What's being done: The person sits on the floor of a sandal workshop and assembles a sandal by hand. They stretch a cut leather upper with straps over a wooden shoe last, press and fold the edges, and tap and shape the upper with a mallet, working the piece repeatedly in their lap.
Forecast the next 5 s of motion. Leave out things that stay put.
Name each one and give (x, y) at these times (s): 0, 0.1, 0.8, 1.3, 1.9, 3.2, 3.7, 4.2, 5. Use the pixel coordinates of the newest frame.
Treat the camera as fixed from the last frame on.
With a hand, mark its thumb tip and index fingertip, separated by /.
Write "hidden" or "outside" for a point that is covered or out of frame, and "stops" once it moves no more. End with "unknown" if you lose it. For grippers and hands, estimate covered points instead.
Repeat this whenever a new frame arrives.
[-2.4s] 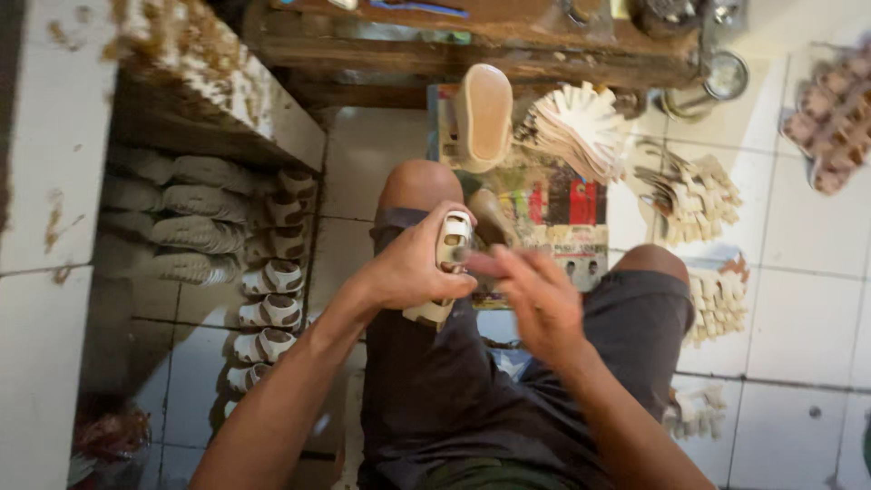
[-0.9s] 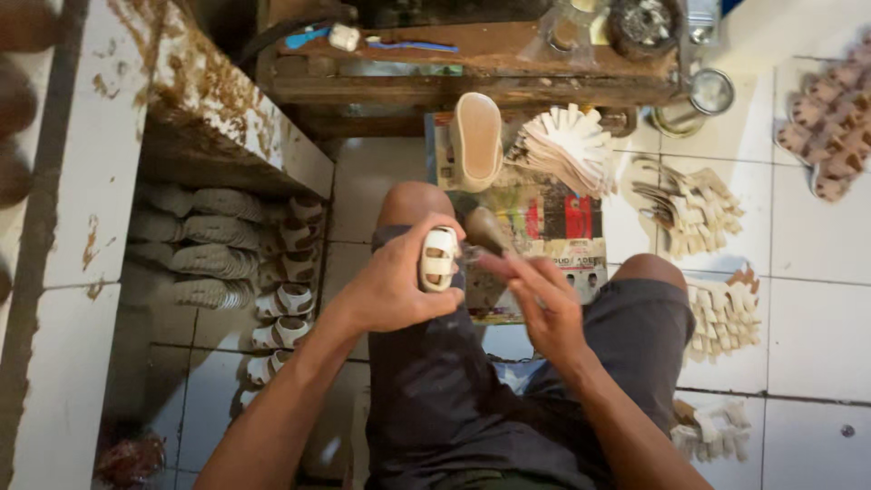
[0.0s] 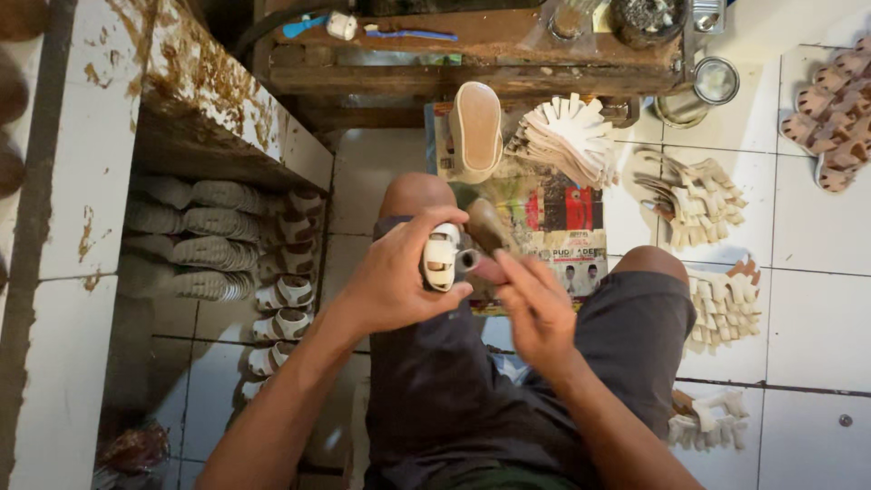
white strapped sandal on a last: (440, 259) (446, 257) (449, 281) (445, 270) (497, 296) (478, 289) (468, 289) (478, 296) (459, 300)
dark red pipe mallet: (493, 269) (459, 270) (489, 277) (480, 272) (510, 232) (520, 340) (552, 329) (554, 334) (553, 350)
left hand: (466, 290)/(459, 215) (468, 292)/(465, 224) (462, 295)/(473, 246) (461, 289)/(464, 233) (521, 328)/(516, 255) (468, 247)/(482, 249) (461, 243)/(482, 244) (478, 258)/(485, 236) (454, 265)/(463, 219)
right hand: (505, 289)/(503, 255) (483, 290)/(479, 260) (502, 292)/(506, 262) (499, 289)/(496, 259) (518, 278)/(505, 255) (537, 341)/(537, 318) (563, 334)/(561, 305) (559, 337)/(563, 306) (564, 354)/(568, 330)

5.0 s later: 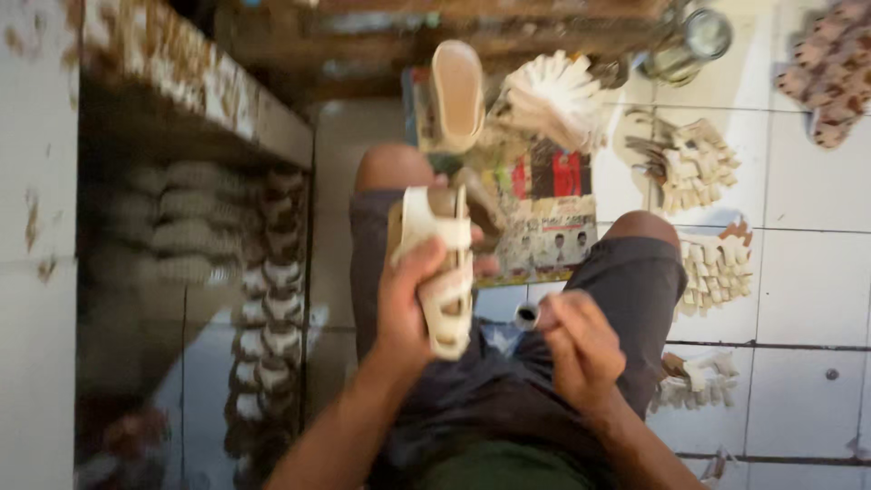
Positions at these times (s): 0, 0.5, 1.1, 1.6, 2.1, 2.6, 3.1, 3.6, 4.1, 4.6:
white strapped sandal on a last: (440, 269) (399, 254) (400, 259) (403, 259) (403, 260) (411, 259) (444, 300) (404, 253) (294, 360) hidden
dark red pipe mallet: (540, 317) (415, 270) (451, 268) (458, 235) (470, 231) (470, 230) (510, 235) (507, 305) (539, 199) (590, 218)
left hand: (432, 232)/(441, 183) (386, 214)/(380, 186) (390, 216)/(387, 191) (392, 218)/(389, 197) (390, 221)/(391, 198) (401, 223)/(400, 201) (464, 252)/(452, 210) (429, 267)/(375, 216) (276, 365)/(283, 356) (225, 411)/(203, 441)
right hand: (552, 321)/(555, 295) (448, 289)/(436, 259) (470, 275)/(456, 249) (469, 245)/(457, 217) (482, 239)/(473, 210) (482, 243)/(475, 211) (514, 261)/(494, 256) (474, 279)/(484, 247) (531, 227)/(532, 209) (555, 225)/(574, 195)

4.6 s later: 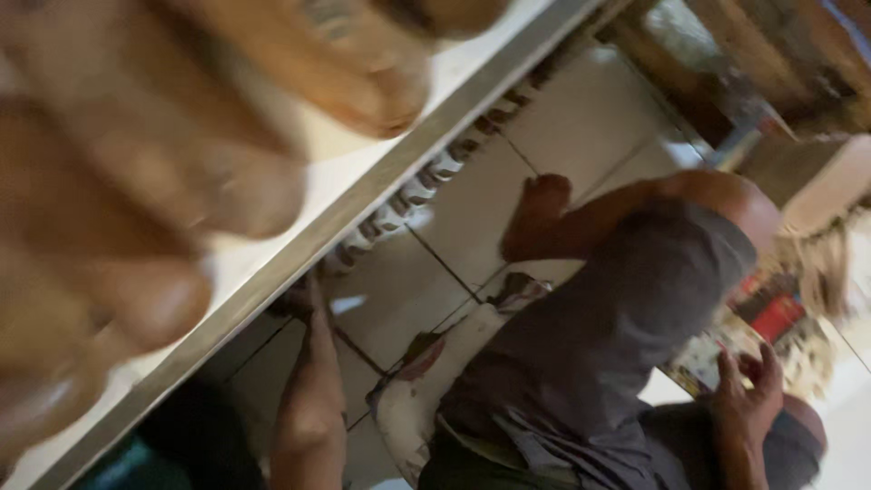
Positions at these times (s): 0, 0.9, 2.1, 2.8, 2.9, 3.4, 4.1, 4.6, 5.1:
dark red pipe mallet: (750, 367) (751, 333) (811, 364) stops
bare wooden shoe last: hidden (702, 295) (716, 341) outside outside outside (794, 329) (763, 329) (860, 283)
tan insole with cream rim: (830, 188) (830, 188) (779, 214) outside outside outside (806, 320) (769, 325) (819, 355)
cream leather upper with straps: (863, 248) (863, 248) (863, 248) (863, 248) (863, 248) (863, 248) (863, 248) (852, 239) outside
left hand: (306, 235)/(265, 243) (793, 205)/(821, 156) (835, 197)/(824, 226) outside outside outside (846, 407)/(824, 274) (822, 381)/(780, 279) outside
right hand: (725, 350)/(762, 342) (720, 327)/(699, 335) (746, 373)/(725, 335) (826, 396)/outside (815, 407)/outside (845, 473)/outside (768, 418)/(841, 396) outside outside

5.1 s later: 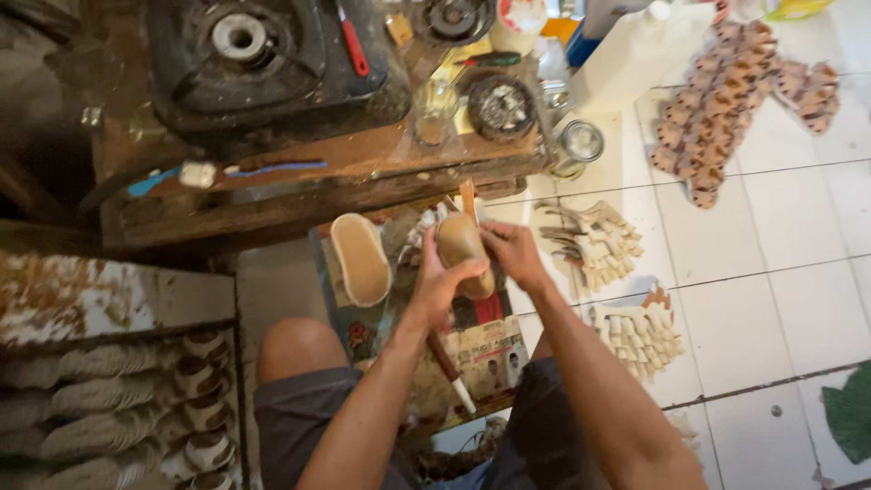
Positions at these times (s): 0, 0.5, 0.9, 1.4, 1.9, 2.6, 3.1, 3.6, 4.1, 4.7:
bare wooden shoe last: (464, 253) (475, 259) (513, 395) (490, 441) (476, 483) outside outside outside outside outside
tan insole with cream rim: (438, 382) (472, 378) (503, 375) (488, 423) (497, 470) hidden hidden hidden hidden hidden
cream leather upper with straps: (467, 204) (577, 288) (594, 395) (572, 452) (531, 489) outside outside outside outside outside
left hand: (481, 264)/(450, 222) (483, 284)/(451, 225) (541, 480)/(480, 329) outside/(448, 374) outside/(452, 408) outside outside outside outside outside
right hand: (468, 222)/(459, 221) (583, 317)/(576, 300) (523, 432)/(561, 399) (507, 480)/(540, 444) (535, 482)/(530, 455) outside outside outside outside outside

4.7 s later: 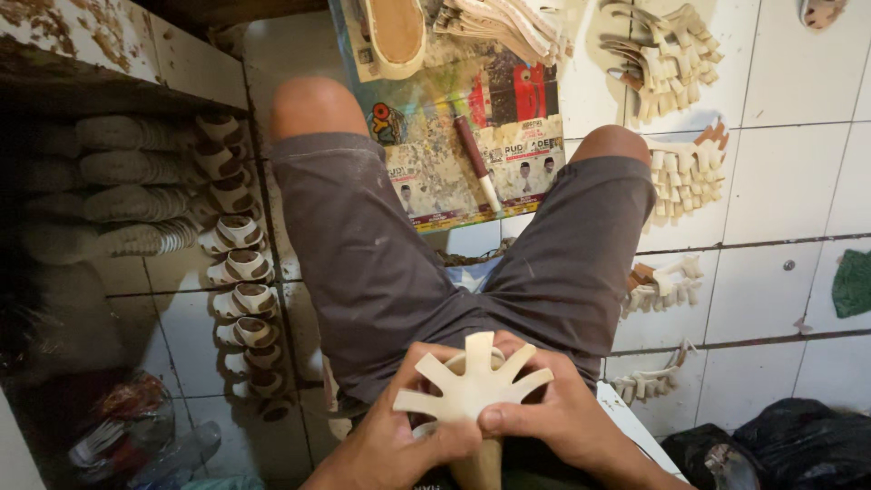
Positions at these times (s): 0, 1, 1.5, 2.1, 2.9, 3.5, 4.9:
bare wooden shoe last: (476, 456) (474, 452) (473, 465) (452, 463) (441, 471) (433, 475) (506, 433)
tan insole with cream rim: hidden hidden hidden (442, 393) (426, 409) (441, 456) (494, 390)
cream leather upper with straps: (474, 389) (477, 386) (471, 400) (434, 418) (415, 441) (489, 488) (531, 374)
left hand: (474, 439)/(467, 366) (474, 420)/(470, 370) (466, 434)/(461, 382) (415, 451)/(411, 380) (388, 452)/(391, 392) (436, 457)/(428, 422) (461, 377)/(470, 386)
right hand: (486, 423)/(469, 381) (494, 419)/(474, 370) (495, 444)/(469, 346) (485, 421)/(479, 422) (479, 428)/(469, 425) (484, 472)/(370, 351) (556, 397)/(518, 344)

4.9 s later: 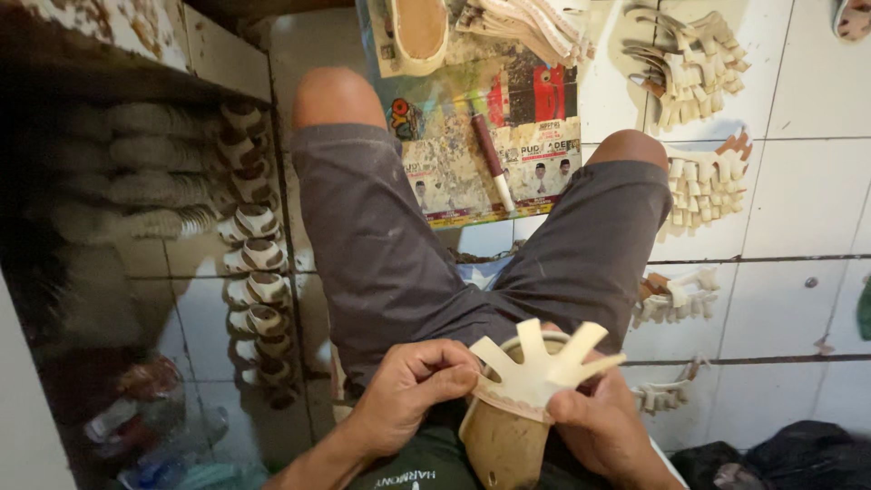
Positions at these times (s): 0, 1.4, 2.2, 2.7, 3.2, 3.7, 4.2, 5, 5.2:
bare wooden shoe last: (508, 430) (533, 460) (479, 440) (482, 459) (478, 452) (481, 458) (511, 479) (479, 448) (456, 449)
tan insole with cream rim: (498, 387) (544, 422) hidden hidden hidden hidden hidden (470, 416) hidden
cream leather upper with straps: (536, 373) (560, 459) (489, 397) (493, 424) (490, 423) (497, 429) (514, 471) (491, 449) (453, 428)
left hand: (466, 372)/(475, 382) (506, 443)/(579, 323) (488, 411)/(485, 362) (497, 444)/(493, 390) (483, 443)/(480, 386) (493, 451)/(493, 399) (488, 475)/(495, 438) (471, 472)/(473, 405) (434, 443)/(434, 384)
right hand: (560, 397)/(525, 343) (596, 480)/(556, 413) (525, 386)/(516, 346) (501, 369)/(514, 376) (526, 373)/(517, 340) (525, 399)/(514, 380) (546, 477)/(531, 447) (579, 427)/(508, 385) (507, 417)/(479, 376)

